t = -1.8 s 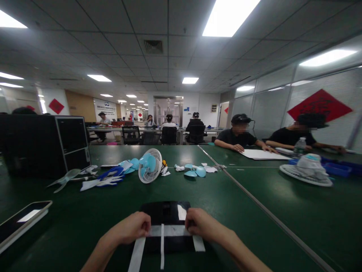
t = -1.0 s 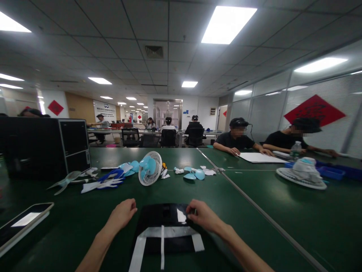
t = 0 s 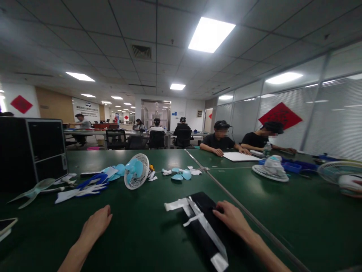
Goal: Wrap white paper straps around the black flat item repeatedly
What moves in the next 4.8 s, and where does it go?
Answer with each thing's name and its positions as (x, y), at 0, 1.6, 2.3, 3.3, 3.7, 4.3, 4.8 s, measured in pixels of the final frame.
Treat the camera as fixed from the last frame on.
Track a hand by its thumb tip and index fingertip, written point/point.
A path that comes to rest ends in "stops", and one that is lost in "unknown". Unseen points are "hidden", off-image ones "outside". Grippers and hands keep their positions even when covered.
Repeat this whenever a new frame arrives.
black flat glossy base: (207, 221) (244, 231) (244, 231) (239, 245) (184, 243) (161, 238) (157, 237)
clear strip with white paper straps: (200, 216) (231, 224) (199, 192) stops
left hand: (110, 216)/(110, 216) (110, 216)/(110, 216) (111, 215)/(110, 215) (111, 216)/(111, 215) (125, 211)/(126, 211) (150, 236)/(149, 213) (142, 235)/(142, 214)
right hand: (214, 210)/(216, 212) (254, 248)/(248, 246) (206, 200)/(207, 195) (254, 245)/(254, 246) (192, 232)/(187, 228) (190, 200)/(190, 195) (203, 199)/(203, 199)

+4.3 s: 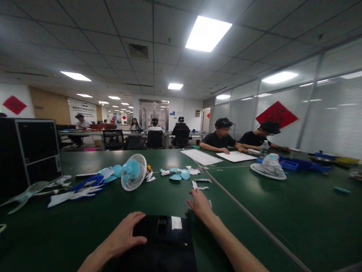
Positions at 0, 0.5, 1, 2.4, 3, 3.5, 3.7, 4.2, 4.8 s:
clear strip with white paper straps: (195, 187) (198, 190) (202, 189) (151, 211) (152, 246) (151, 243) stops
left hand: (147, 239)/(147, 215) (138, 238)/(139, 216) (140, 234)/(139, 213) (136, 207)/(137, 213) (131, 251)/(129, 250) (132, 247)/(131, 248) (130, 248)/(130, 248) (136, 246)/(150, 247) (139, 248)/(152, 251)
right hand: (188, 200)/(189, 195) (202, 199)/(202, 198) (208, 196)/(206, 197) (177, 215)/(174, 216) (182, 242)/(182, 240) (181, 237)/(178, 237) (180, 237)/(177, 235) (180, 239)/(178, 234) (165, 249)/(152, 254)

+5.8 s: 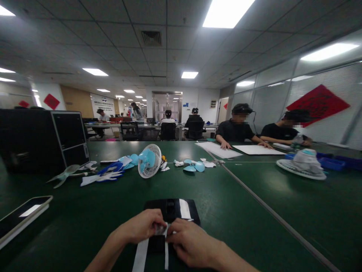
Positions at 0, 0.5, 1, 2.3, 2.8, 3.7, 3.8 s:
black flat glossy base: (169, 220) (169, 220) (169, 220) (169, 220) (170, 225) (249, 222) (255, 224)
clear strip with white paper straps: (166, 230) (166, 229) (166, 230) (167, 229) (167, 228) (240, 213) (243, 214)
left hand: (157, 230)/(167, 234) (159, 232)/(163, 235) (163, 232)/(164, 232) (143, 200)/(140, 205) (129, 199)/(127, 202) stops
right hand: (177, 248)/(166, 247) (174, 241)/(166, 239) (172, 238)/(165, 231) (188, 216)/(184, 211) (170, 210)/(169, 204) (260, 212)/(261, 215) (265, 214)/(267, 217)

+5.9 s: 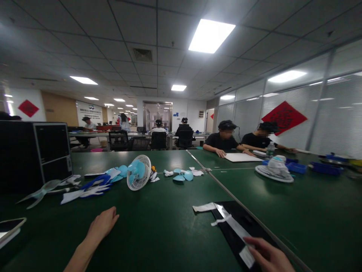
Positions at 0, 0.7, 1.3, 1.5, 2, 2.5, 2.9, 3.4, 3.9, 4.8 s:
black flat glossy base: (241, 228) (241, 228) (240, 227) (240, 228) (207, 243) (161, 232) (162, 233) (162, 230) stops
clear strip with white paper straps: (228, 218) (202, 188) (200, 192) (200, 192) (200, 192) (200, 192) (199, 190) (200, 191) (202, 190) (197, 179)
left hand: (117, 215)/(115, 219) (116, 215)/(115, 219) (117, 215)/(114, 219) (116, 216)/(114, 219) (117, 214)/(116, 218) (145, 224)/(144, 207) (148, 227)/(146, 207) (147, 227)/(143, 208) (146, 226)/(143, 208) (143, 212)/(140, 201)
right hand: (248, 244)/(241, 240) (204, 197)/(202, 195) (247, 216)/(248, 217) (247, 218)/(247, 220) (221, 236)/(220, 239) (163, 215)/(162, 207) (196, 201)/(197, 196) (201, 201)/(204, 201) (207, 200)/(206, 201) (208, 189)/(204, 189)

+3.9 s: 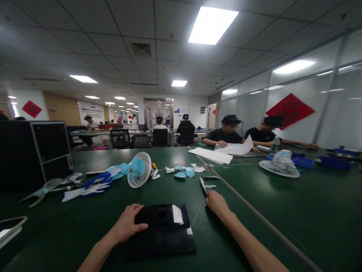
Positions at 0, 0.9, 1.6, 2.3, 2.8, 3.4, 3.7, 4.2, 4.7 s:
clear strip with white paper straps: (204, 187) (198, 176) (162, 208) (160, 232) stops
left hand: (146, 225)/(144, 206) (143, 210)/(140, 199) (143, 205)/(146, 211) (142, 236)/(139, 238) (143, 235)/(140, 237) (143, 238)/(162, 233) (145, 236)/(162, 231) (149, 234)/(162, 235) (149, 234)/(161, 235)
right hand: (209, 197)/(208, 199) (210, 186)/(206, 186) (188, 214)/(185, 215) (186, 228)/(185, 228) (186, 226)/(184, 225) (186, 227)/(184, 227) (180, 229)/(176, 231) (164, 252)/(159, 239) (164, 267)/(156, 253)

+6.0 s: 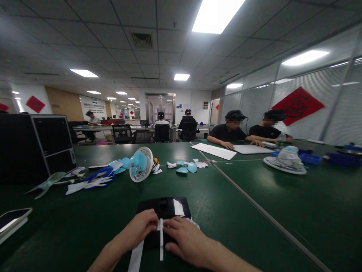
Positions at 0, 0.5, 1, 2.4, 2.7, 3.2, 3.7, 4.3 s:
black flat glossy base: (163, 218) (163, 218) (163, 218) (201, 219) (241, 221) (261, 234) stops
clear strip with white paper straps: (162, 224) (162, 225) (163, 225) (195, 212) (238, 215) (248, 224) (248, 224) (236, 194)
left hand: (156, 225)/(159, 230) (149, 228)/(152, 230) (141, 230)/(147, 231) (118, 207)/(117, 208) stops
right hand: (166, 250)/(160, 231) (181, 229)/(175, 232) (190, 224)/(186, 226) (205, 201)/(206, 200) (253, 210)/(254, 211) (271, 223)/(278, 231) (279, 268)/(276, 255) (261, 218)/(255, 213)

